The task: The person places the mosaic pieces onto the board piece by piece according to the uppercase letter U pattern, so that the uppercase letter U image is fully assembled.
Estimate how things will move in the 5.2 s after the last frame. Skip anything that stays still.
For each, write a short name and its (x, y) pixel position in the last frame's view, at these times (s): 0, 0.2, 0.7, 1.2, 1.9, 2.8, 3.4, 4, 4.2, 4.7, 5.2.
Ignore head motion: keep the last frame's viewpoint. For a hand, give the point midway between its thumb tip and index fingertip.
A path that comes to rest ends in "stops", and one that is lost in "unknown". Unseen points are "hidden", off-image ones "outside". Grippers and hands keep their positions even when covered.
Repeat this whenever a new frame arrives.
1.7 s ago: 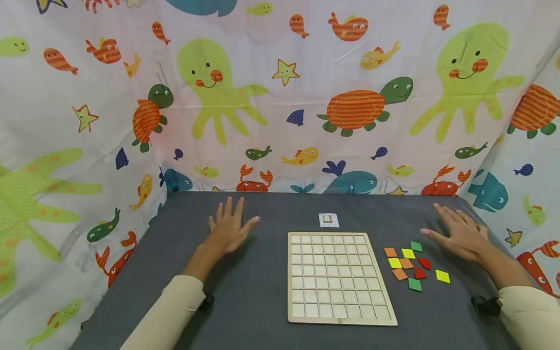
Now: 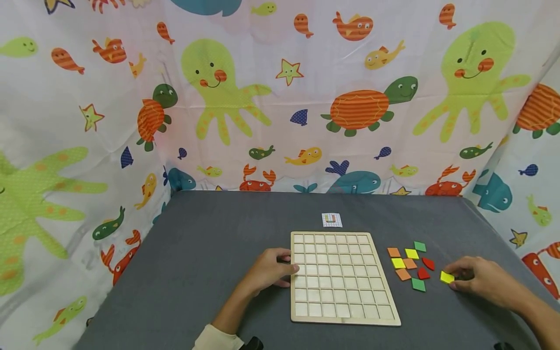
yellow square tile: (447, 278) (447, 278) (429, 267) (399, 255) (366, 248) (331, 245) (318, 246) (312, 248) stops
right hand: (444, 278) (443, 277) (426, 266) (396, 258) (364, 250) (333, 245) (321, 245) (315, 247) (313, 246) (311, 246) (319, 246)

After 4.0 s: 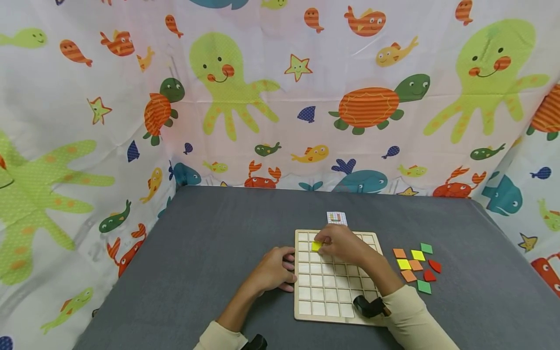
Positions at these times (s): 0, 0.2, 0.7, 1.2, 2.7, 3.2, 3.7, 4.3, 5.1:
yellow square tile: (418, 255) (418, 255) (418, 255) (418, 255) (418, 255) (418, 255) (419, 256) (420, 256) (396, 250)
right hand: (319, 246) (318, 245) (316, 244) (324, 245) (395, 250) (413, 254) (417, 256) (418, 257) (394, 252)

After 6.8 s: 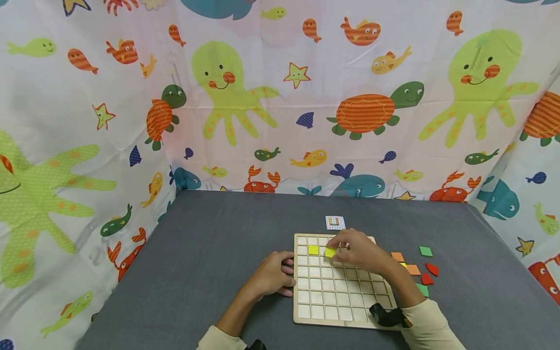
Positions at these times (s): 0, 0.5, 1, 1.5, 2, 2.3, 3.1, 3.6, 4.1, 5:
yellow square tile: (330, 253) (320, 257) (316, 259) stops
right hand: (330, 251) (320, 255) (317, 258) (317, 257) (316, 258) (319, 257) (347, 256) (364, 255) (379, 257) (395, 260)

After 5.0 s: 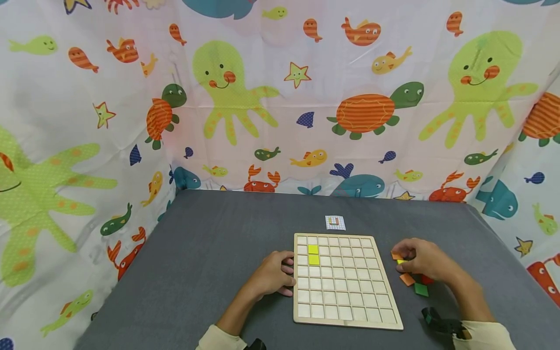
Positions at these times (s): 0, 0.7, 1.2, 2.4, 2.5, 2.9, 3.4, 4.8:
yellow square tile: (401, 262) (402, 262) (395, 259) (359, 260) (357, 261) (350, 261) (337, 262) (315, 269)
right hand: (395, 259) (402, 262) (395, 259) (358, 261) (356, 261) (348, 262) (337, 262) (317, 269)

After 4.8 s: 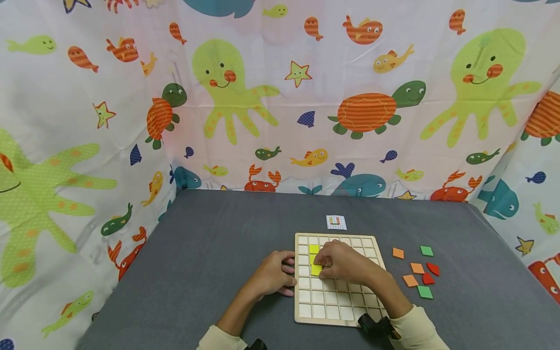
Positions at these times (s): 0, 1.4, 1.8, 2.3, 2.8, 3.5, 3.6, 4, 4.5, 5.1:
red quarter-circle tile: (433, 268) (433, 268) (433, 268) (433, 268) (433, 268) (430, 264) (427, 263) (406, 260) (377, 260) (353, 261)
right hand: (318, 269) (360, 262) (388, 258) (415, 259) (429, 265) (426, 264) (422, 263) (401, 261) (374, 262) (350, 262)

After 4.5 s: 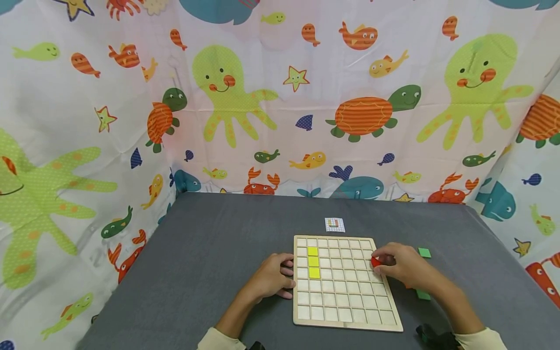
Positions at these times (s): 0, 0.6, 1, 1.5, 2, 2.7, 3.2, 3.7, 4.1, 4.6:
red quarter-circle tile: (375, 262) (351, 263) (339, 266) (329, 272) (319, 280) (315, 283) stops
right hand: (372, 264) (348, 264) (337, 267) (326, 273) (318, 281) (314, 285) (315, 286) (321, 279) (332, 269) (356, 254)

